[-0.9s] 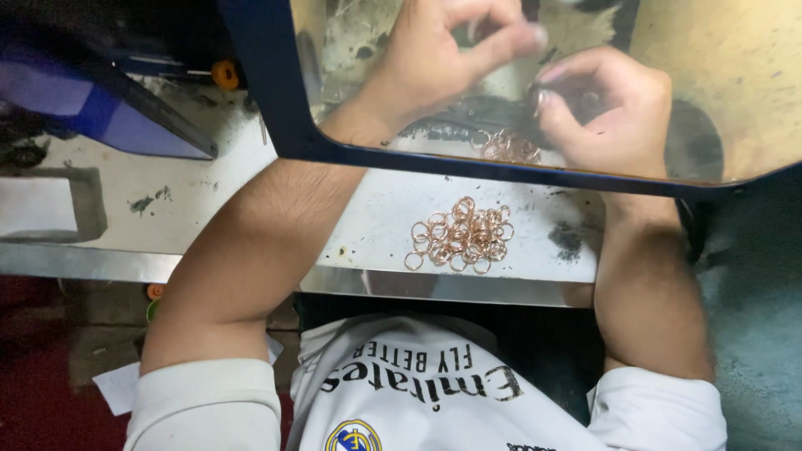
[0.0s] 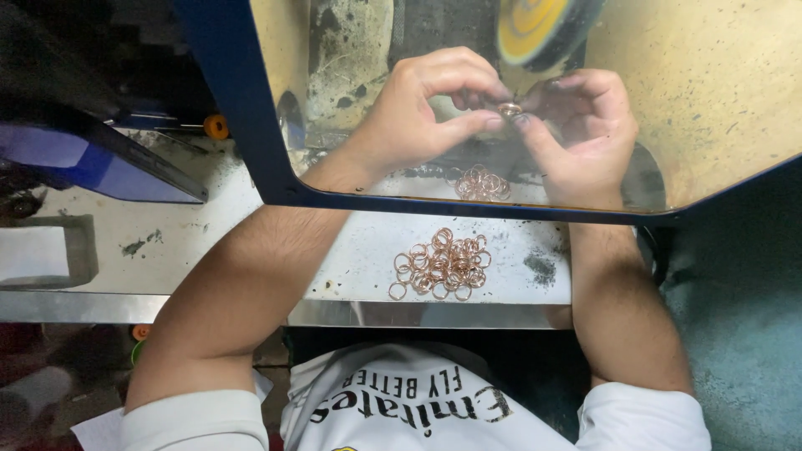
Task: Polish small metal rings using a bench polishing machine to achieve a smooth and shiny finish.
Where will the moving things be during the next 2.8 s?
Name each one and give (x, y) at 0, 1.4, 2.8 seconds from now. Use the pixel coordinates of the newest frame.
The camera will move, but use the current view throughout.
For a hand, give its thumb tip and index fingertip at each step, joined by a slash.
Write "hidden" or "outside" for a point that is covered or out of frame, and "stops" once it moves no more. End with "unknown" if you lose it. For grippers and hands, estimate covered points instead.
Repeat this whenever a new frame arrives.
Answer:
small metal ring: (510, 110) (500, 106) (505, 75)
left hand: (505, 121)/(508, 102) (488, 120)/(489, 104) (498, 74)/(506, 77)
right hand: (516, 112)/(555, 89) (504, 108)/(512, 99) (513, 77)/(505, 77)

